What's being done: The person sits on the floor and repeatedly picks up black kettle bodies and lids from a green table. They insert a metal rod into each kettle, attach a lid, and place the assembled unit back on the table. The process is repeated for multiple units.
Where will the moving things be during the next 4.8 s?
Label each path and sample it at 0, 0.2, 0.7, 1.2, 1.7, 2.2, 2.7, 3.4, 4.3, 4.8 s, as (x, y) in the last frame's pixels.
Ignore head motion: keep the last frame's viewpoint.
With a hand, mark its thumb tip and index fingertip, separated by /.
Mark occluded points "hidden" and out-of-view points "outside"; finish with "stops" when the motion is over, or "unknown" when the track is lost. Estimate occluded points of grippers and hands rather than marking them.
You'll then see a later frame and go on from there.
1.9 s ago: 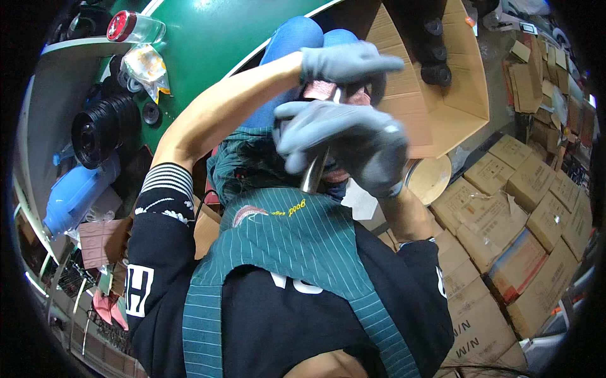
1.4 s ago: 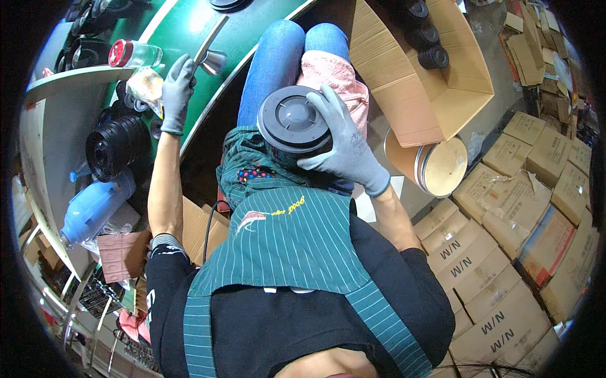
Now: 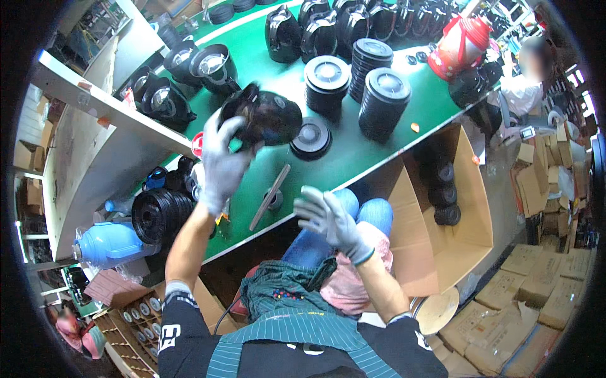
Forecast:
black kettle body: (262, 117) (285, 74) (283, 59) (283, 59) (283, 59) (283, 59) (283, 59) (283, 59) (283, 59) hidden
black kettle body: (216, 70) (216, 70) (209, 65) (236, 85) (288, 224) (258, 239) (240, 228) (262, 245) (291, 273) (297, 275)
round black lid: (311, 138) (311, 138) (311, 138) (311, 138) (311, 138) (311, 138) (308, 133) (302, 250) (350, 261) (354, 269)
left hand: (258, 145)/(246, 121) (283, 86)/(274, 64) (252, 57)/(242, 41) (235, 116)/(237, 95) (239, 244)/(226, 224) (261, 253)/(263, 230) (249, 244)/(243, 220) (256, 246)/(258, 228) (257, 256)/(267, 238) (265, 251)/(269, 230)
right hand: (330, 192)/(304, 191) (327, 219)/(304, 219) (327, 223)/(304, 224) (295, 211)/(296, 178) (305, 255)/(308, 242) (296, 279)/(298, 264) (293, 146)/(310, 114) (290, 291)/(286, 231) (347, 240)/(323, 234) (363, 258)/(352, 218)

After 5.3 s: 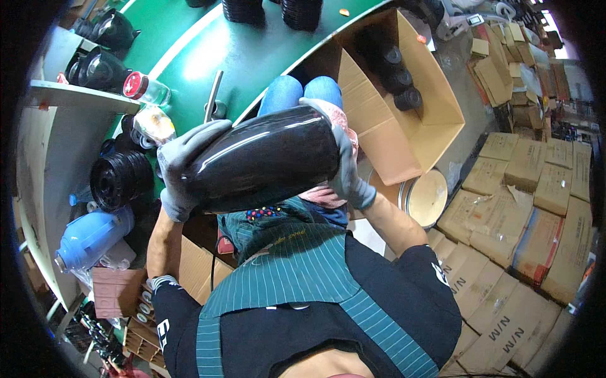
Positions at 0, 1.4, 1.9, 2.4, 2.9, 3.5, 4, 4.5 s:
metal T-handle wrench: (213, 104) (303, 125) (298, 150) (308, 152) (310, 138) (300, 154) (276, 138) (271, 136)
black kettle body: (262, 163) (284, 196) stops
round black lid: (330, 142) (324, 165) (297, 170) (293, 175) (290, 165) (296, 165) (301, 165) (290, 165)
left hand: (222, 161)/(220, 127) (337, 186)/(334, 128) (281, 90)/(296, 122) (332, 88)/(328, 125) (361, 95)/(361, 121) (308, 163)/(276, 153) (301, 155)/(264, 160) (296, 160)/(260, 166)
right hand: (337, 131)/(302, 105) (304, 96)/(283, 88) (353, 181)/(340, 185) (319, 233)/(334, 217) (280, 213)/(273, 197) (333, 72)/(279, 71) (353, 76)/(312, 61) (286, 83)/(284, 95)

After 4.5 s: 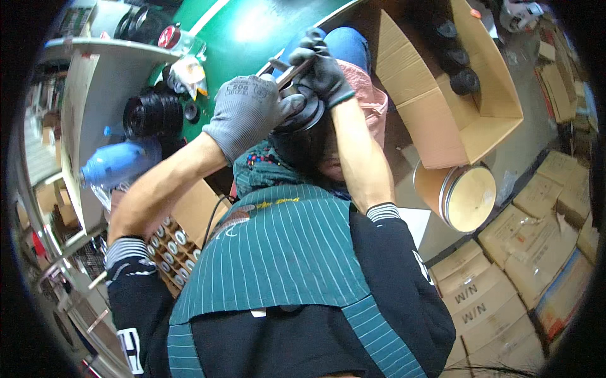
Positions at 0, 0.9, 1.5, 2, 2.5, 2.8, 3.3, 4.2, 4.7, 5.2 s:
metal T-handle wrench: (286, 79) (273, 105) (289, 71) (232, 58) stops
black kettle body: (298, 144) (298, 144) (298, 144) (300, 164) (278, 62) outside outside stops
black kettle body: hidden hidden hidden hidden outside outside outside (184, 47) (221, 61) (241, 70)
round black lid: (299, 110) (275, 127) (295, 112) (285, 151) (303, 16) hidden hidden hidden hidden hidden
left hand: (299, 101)/(263, 103) (267, 122)/(263, 98) (271, 90)/(261, 72) (240, 62)/(230, 71) (243, 92)/(220, 74) outside outside (160, 73)/(162, 51) (210, 86)/(207, 72) (233, 83)/(239, 69)
right hand: (311, 32)/(307, 43) (331, 107)/(332, 121) (323, 121)/(338, 75) (291, 191)/(294, 145) (330, 36)/(304, 39) (298, 56)/(276, 72) (296, 60)/(272, 77) (226, 49)/(201, 28) (232, 54)/(242, 31) outside

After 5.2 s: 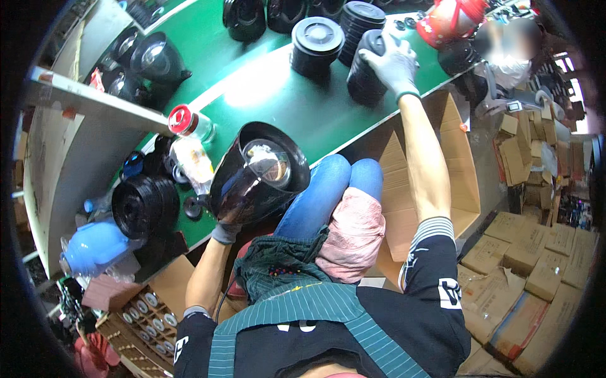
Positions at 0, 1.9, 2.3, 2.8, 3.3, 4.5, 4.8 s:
black kettle body: (256, 177) (303, 255) (310, 305) (300, 274) (320, 252) (318, 232) (303, 242)
round black lid: (381, 47) (356, 254) (334, 307) (351, 286) (370, 233) (373, 228) (348, 258)
left hand: (249, 193)/(253, 174) (274, 244)/(289, 213) (306, 279)/(322, 240) (291, 275)/(307, 227) (279, 219)/(280, 193) (249, 206)/(256, 185) (268, 212)/(279, 198)
right hand: (360, 54)/(384, 34) (345, 276)/(356, 205) (336, 337)/(306, 321) (351, 329)/(334, 299) (375, 237)/(375, 186) (370, 258)/(380, 190) (322, 297)/(340, 239)

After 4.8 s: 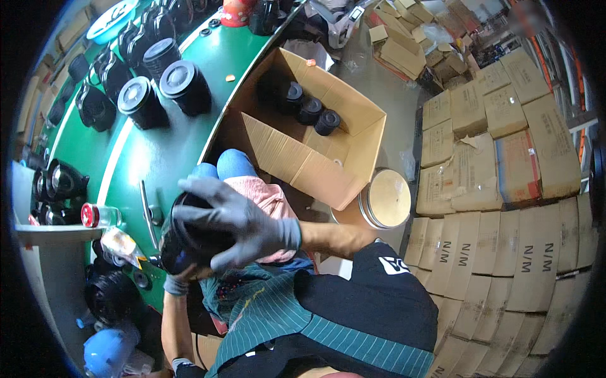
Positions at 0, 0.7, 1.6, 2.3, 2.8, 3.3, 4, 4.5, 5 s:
metal T-handle wrench: (149, 215) (149, 215) (149, 215) (222, 208) (217, 214) (220, 216) (228, 211) (144, 204) (142, 208)
black kettle body: (187, 238) (203, 236) (247, 213) (230, 253) (230, 253) (230, 253) (230, 253) (241, 246) (200, 193)
round black lid: (204, 224) (239, 203) (252, 173) (236, 229) (222, 239) (232, 235) (231, 229) (238, 228) (236, 151)
left hand: (185, 241)/(191, 226) (178, 241)/(169, 221) (234, 253)/(227, 223) (222, 233)/(221, 202) (287, 228)/(255, 186) (200, 181)/(224, 190) (271, 162)/(280, 170) (148, 213)/(158, 222) (205, 250)/(177, 239)
right hand: (215, 271)/(177, 210) (229, 192)/(215, 179) (244, 175)/(235, 163) (256, 166)/(231, 168) (198, 206)/(180, 205) (284, 237)/(265, 242) (227, 285)/(220, 272) (253, 260)/(242, 210) (241, 163)/(233, 155)

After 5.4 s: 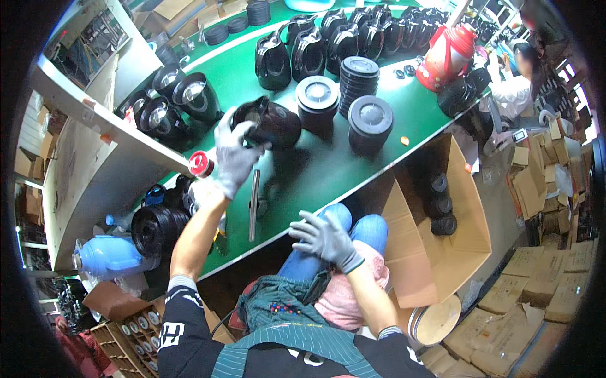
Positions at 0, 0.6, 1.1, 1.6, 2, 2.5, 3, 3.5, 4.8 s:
black kettle body: (268, 124) (269, 67) (272, 104) stops
black kettle body: (198, 97) (198, 97) (204, 97) (268, 228) (287, 270) (274, 251) (270, 235) (278, 241) (280, 276)
round black lid: (371, 115) (371, 115) (371, 115) (371, 115) (371, 115) (371, 115) (370, 113) (314, 226) (337, 288)
left hand: (263, 147)/(254, 123) (269, 65)/(255, 50) (197, 102)/(192, 88) (234, 240)/(241, 232) (251, 287)/(260, 285) (250, 250)/(243, 223) (274, 261)/(275, 233) (277, 258)/(283, 238) (242, 264)/(247, 246)
right hand: (328, 211)/(299, 212) (329, 215)/(298, 213) (327, 203)/(295, 202) (309, 247)/(319, 202) (318, 295)/(308, 288) (304, 287)/(316, 269) (357, 128)/(380, 93) (309, 253)/(316, 199) (335, 319)/(331, 251)

